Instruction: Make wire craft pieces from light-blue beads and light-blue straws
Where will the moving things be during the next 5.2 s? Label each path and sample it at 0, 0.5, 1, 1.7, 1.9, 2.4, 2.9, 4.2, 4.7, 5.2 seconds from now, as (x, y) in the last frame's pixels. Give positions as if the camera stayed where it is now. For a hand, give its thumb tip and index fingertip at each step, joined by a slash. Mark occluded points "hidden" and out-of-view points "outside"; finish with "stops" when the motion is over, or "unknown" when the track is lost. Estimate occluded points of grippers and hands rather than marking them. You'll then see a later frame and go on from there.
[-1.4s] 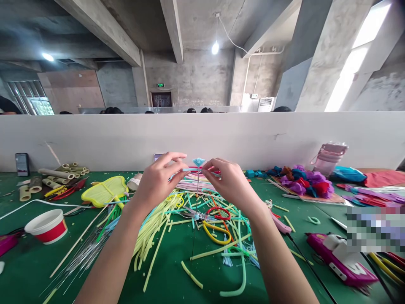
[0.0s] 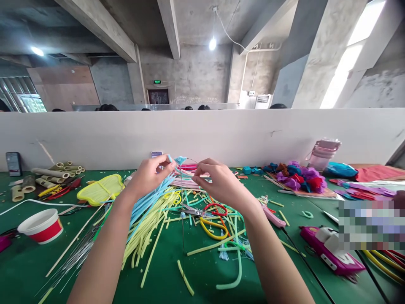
wire hoop frame with light-blue beads: (182, 194) (186, 204) (189, 205) (189, 200) (192, 200) (195, 201) (193, 196) (189, 207) (189, 201) (189, 199)
light-blue straw: (177, 160) hidden hidden (188, 169) (191, 170) (192, 173) (196, 168) (190, 181) (197, 171) (199, 169)
right hand: (195, 176)/(195, 181) (195, 180)/(197, 184) (198, 181)/(200, 185) (198, 177)/(199, 181) (200, 178)/(201, 182) (202, 175)/(202, 178) (199, 169)/(200, 171) (197, 182)/(195, 185) (198, 174)/(198, 177) (198, 171)/(197, 174)

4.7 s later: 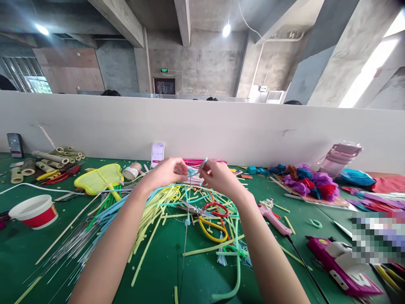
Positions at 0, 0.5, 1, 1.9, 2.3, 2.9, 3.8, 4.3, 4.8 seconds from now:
wire hoop frame with light-blue beads: (189, 201) (189, 199) (189, 198) (194, 198) (197, 198) (197, 198) (194, 197) (193, 198) (186, 217)
light-blue straw: (200, 168) (202, 166) (204, 162) (197, 155) (195, 155) (197, 152) (190, 153) (194, 154) (185, 186)
left hand: (190, 179)/(187, 173) (185, 166)/(184, 164) (193, 164)/(192, 163) (193, 167)/(195, 169) (198, 169)/(201, 170) (201, 170)/(202, 172) (200, 166)/(198, 170) (199, 170)/(196, 170) (187, 195)/(184, 196)
right hand: (201, 171)/(201, 175) (201, 168)/(199, 171) (202, 166)/(200, 168) (202, 163)/(200, 165) (201, 161)/(200, 165) (200, 160)/(201, 164) (201, 167)/(201, 165) (198, 170)/(198, 171) (189, 195)/(190, 197)

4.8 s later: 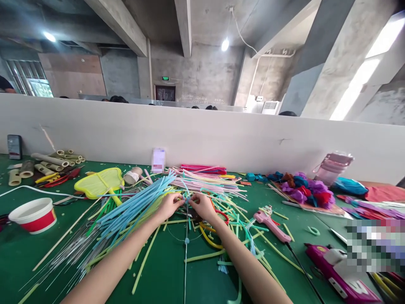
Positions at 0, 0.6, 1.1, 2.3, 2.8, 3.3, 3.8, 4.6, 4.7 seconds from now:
light-blue straw: (187, 193) (186, 202) (187, 203) (186, 202) (185, 200) (182, 195) (178, 195) (178, 192) (181, 190)
left hand: (188, 201)/(185, 202) (184, 204)/(186, 204) (185, 204)/(186, 204) (185, 201)/(184, 202) (187, 201)/(187, 203) (189, 202)/(187, 200) (183, 197)/(181, 196) (180, 193)/(178, 192) (175, 186)/(175, 186)
right hand: (190, 201)/(191, 204) (191, 204)/(189, 205) (190, 203)/(189, 205) (190, 203)/(187, 203) (190, 204)/(187, 203) (188, 201)/(188, 204) (195, 194)/(195, 198) (194, 190)/(195, 194) (194, 188)/(194, 192)

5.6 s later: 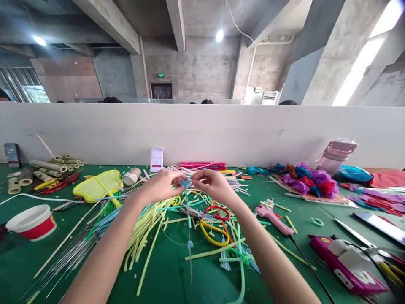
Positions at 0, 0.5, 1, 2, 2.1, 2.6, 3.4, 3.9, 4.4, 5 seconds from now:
wire hoop frame with light-blue beads: (189, 218) (189, 219) (191, 217) (200, 217) (201, 217) (206, 215) (189, 210) (191, 212) (196, 214) (191, 217)
left hand: (185, 189)/(190, 182) (182, 187)/(188, 181) (184, 183)/(185, 184) (185, 190)/(185, 190) (187, 193)/(186, 191) (193, 191)/(191, 191) (186, 181)/(186, 182) (188, 185)/(188, 187) (186, 186)/(190, 192) (192, 189)/(189, 179)
right hand: (191, 182)/(192, 183) (190, 191)/(191, 188) (195, 189)/(194, 190) (196, 193)/(193, 194) (196, 194)/(193, 195) (198, 187)/(196, 189) (192, 180)/(192, 182) (194, 186)/(191, 186) (198, 186)/(194, 189) (191, 187)/(191, 187)

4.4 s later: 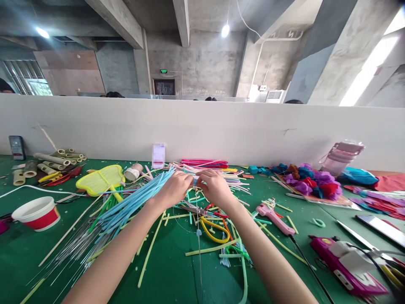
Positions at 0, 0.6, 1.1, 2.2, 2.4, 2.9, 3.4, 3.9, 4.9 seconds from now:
wire hoop frame with light-blue beads: (197, 211) (193, 214) (191, 211) (187, 212) (187, 210) (188, 207) (188, 208) (191, 212) (196, 214)
light-blue straw: (196, 180) (190, 180) (190, 177) (185, 177) (185, 176) (185, 173) (185, 172) (190, 176) (192, 175)
left hand: (188, 183)/(192, 189) (194, 186)/(192, 176) (193, 184)/(190, 175) (191, 183)/(187, 177) (190, 181)/(186, 174) (190, 178)/(187, 171) (188, 177)/(187, 171) (193, 180)/(191, 176) (195, 178)/(190, 178)
right hand: (200, 183)/(196, 186) (194, 184)/(193, 184) (195, 179)/(195, 176) (189, 187)/(192, 193) (190, 187)/(194, 180) (185, 191)/(193, 175) (190, 178)/(190, 182) (192, 175)/(192, 178) (190, 181)/(193, 179)

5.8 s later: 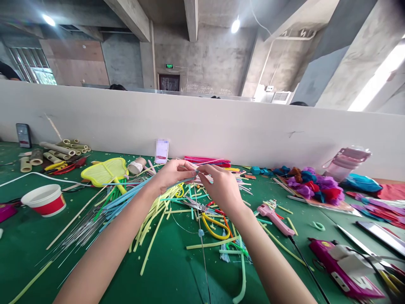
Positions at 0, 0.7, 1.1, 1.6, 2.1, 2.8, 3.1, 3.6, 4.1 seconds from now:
wire hoop frame with light-blue beads: (198, 208) (201, 212) (200, 212) (202, 211) (204, 216) (206, 217) (209, 217) (210, 219) (198, 229)
light-blue straw: (197, 173) (203, 175) (196, 175) (187, 174) (189, 182) (194, 185) (191, 189) (193, 185) (179, 176)
left hand: (200, 174)/(196, 173) (206, 178)/(200, 176) (203, 174)/(200, 173) (175, 193)/(167, 193) (185, 193)/(177, 191) (198, 201)/(198, 175) (193, 176)/(199, 183) (174, 193)/(169, 191) (169, 163)/(162, 167)
right hand: (201, 174)/(196, 172) (200, 169)/(200, 179) (199, 170)/(204, 182) (202, 168)/(206, 181) (197, 176)/(199, 180) (201, 176)/(204, 179) (206, 174)/(205, 176) (206, 173)/(205, 176) (194, 181)/(193, 183)

